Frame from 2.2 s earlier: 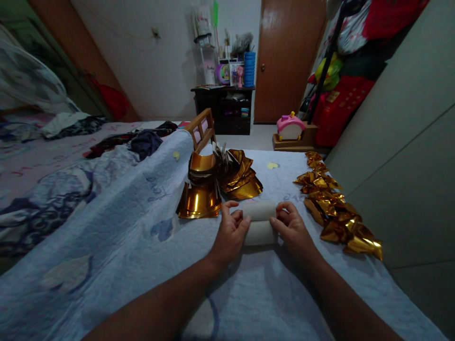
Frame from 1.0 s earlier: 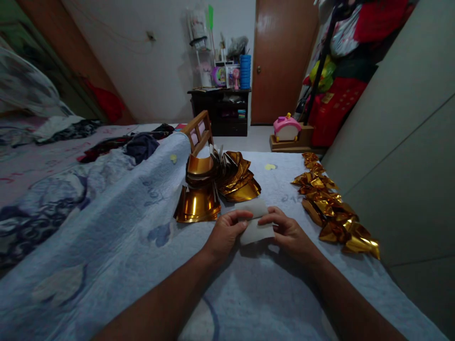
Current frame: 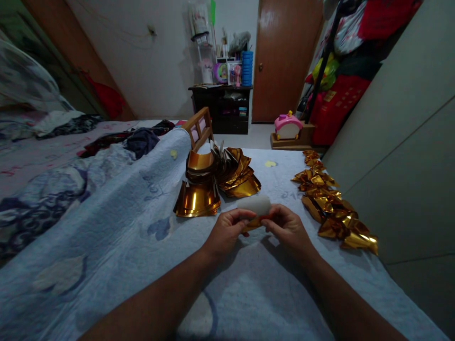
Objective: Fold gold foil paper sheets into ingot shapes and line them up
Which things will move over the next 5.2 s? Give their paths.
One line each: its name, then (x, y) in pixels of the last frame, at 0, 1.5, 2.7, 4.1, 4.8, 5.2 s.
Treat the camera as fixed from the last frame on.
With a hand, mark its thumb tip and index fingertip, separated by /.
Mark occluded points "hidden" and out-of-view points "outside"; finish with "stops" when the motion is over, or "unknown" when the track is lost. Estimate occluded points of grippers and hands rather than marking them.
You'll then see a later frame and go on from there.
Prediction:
left hand: (254, 222)/(256, 216) (256, 224)/(251, 222) (261, 226)/(261, 217) (252, 216)/(254, 218) (252, 218)/(248, 222) (250, 217)/(246, 212)
right hand: (261, 221)/(269, 221) (264, 217)/(266, 221) (264, 221)/(268, 225) (265, 214)/(260, 214) (264, 215)/(261, 215) (264, 215)/(263, 218)

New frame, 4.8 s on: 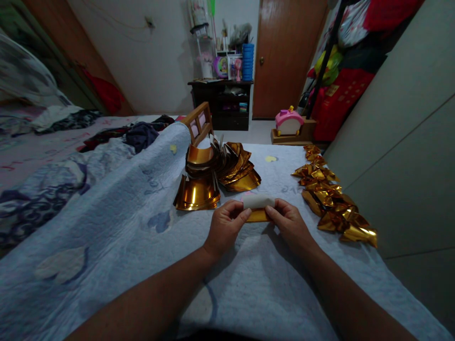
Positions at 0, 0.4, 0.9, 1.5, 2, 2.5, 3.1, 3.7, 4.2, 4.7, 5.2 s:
gold foil paper sheet with white back: (258, 208) (257, 208) (256, 215) (258, 218) (253, 218) (254, 218) (258, 218) (257, 216) (257, 217) (259, 210) (257, 212)
left hand: (252, 211)/(248, 215) (250, 209)/(246, 205) (246, 216)/(250, 211) (253, 219)/(255, 223) (250, 221)/(251, 218) (247, 222)/(249, 218) (245, 222)/(249, 219) (248, 223)/(251, 218) (248, 224)/(250, 195) (253, 212)/(250, 203) (250, 208)/(243, 197)
right hand: (264, 207)/(260, 208) (264, 208)/(263, 211) (264, 213)/(267, 218) (266, 213)/(263, 211) (256, 218)/(258, 218) (252, 221)/(258, 216) (270, 221)/(273, 209) (266, 216)/(268, 214) (268, 221)/(263, 217) (262, 218)/(261, 210) (258, 220)/(258, 213)

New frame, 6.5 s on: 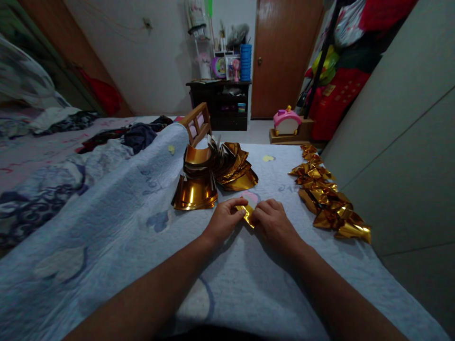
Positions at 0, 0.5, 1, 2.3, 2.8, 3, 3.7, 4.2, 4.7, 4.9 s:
left hand: (248, 212)/(249, 204) (244, 221)/(251, 222) (249, 224)/(253, 225) (246, 223)/(245, 227) (248, 221)/(244, 225) (248, 221)/(244, 225) (248, 220)/(244, 224) (247, 222)/(243, 221) stops
right hand: (252, 220)/(251, 223) (255, 224)/(249, 226) (262, 226)/(257, 218) (257, 221)/(257, 227) (257, 220)/(259, 226) (256, 219)/(259, 224) (255, 218)/(259, 222) (254, 218)/(259, 222) stops

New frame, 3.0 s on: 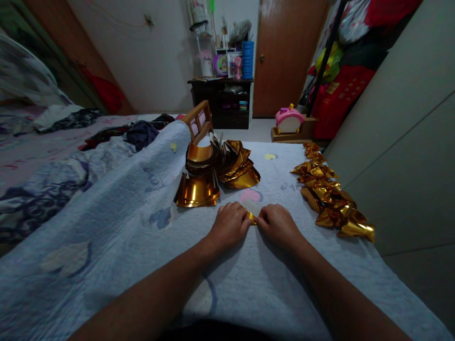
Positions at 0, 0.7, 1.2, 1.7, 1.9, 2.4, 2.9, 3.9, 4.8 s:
left hand: (250, 218)/(246, 222) (250, 217)/(246, 221) (249, 219)/(245, 219) (249, 220)/(245, 217) (249, 219)/(245, 217) (249, 220)/(245, 218) (246, 220)/(248, 208) (250, 222)/(247, 188) (239, 228)/(258, 205)
right hand: (258, 217)/(261, 222) (257, 216)/(261, 220) (256, 216)/(261, 219) (255, 217)/(254, 219) (254, 218)/(255, 218) (258, 218)/(257, 209) (264, 213)/(265, 210) (258, 222)/(258, 221) (263, 213)/(267, 200)

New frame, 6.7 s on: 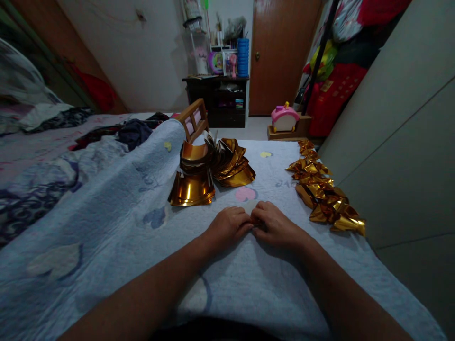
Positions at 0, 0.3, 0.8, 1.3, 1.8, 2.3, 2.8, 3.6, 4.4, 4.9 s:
left hand: (252, 226)/(252, 227) (247, 229)/(245, 228) (247, 228)/(246, 229) (247, 226)/(245, 227) (247, 223)/(243, 225) (244, 223)/(241, 226) (246, 222)/(242, 225) (244, 222)/(243, 221) stops
right hand: (257, 228)/(254, 227) (253, 225)/(252, 228) (252, 226)/(252, 231) (252, 222)/(253, 227) (254, 220)/(254, 224) (254, 219)/(254, 224) (256, 219)/(253, 222) (253, 218)/(250, 221) (254, 221)/(244, 211) (261, 222)/(244, 212)

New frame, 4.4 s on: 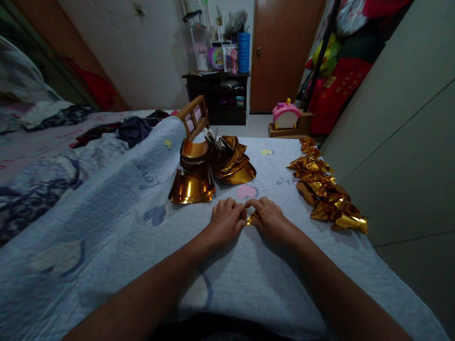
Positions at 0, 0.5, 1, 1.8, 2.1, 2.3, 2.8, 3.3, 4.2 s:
gold foil paper sheet with white back: (251, 217) (252, 217) (255, 215) (248, 213) (245, 209) (242, 204) (247, 223) (246, 216) (250, 218)
left hand: (244, 221)/(245, 218) (244, 221)/(245, 218) (244, 223)/(248, 221) (254, 224)/(253, 192) (256, 222)/(252, 195) (255, 213)/(247, 195) (251, 216)/(249, 200) (249, 206)/(241, 206) (249, 213)/(254, 209)
right hand: (255, 219)/(245, 209) (262, 220)/(244, 210) (265, 205)/(262, 207) (256, 215)/(257, 212) (252, 210)/(253, 210) (253, 207)/(255, 216) (252, 213)/(258, 224) (252, 211)/(253, 218) (257, 212)/(256, 209)

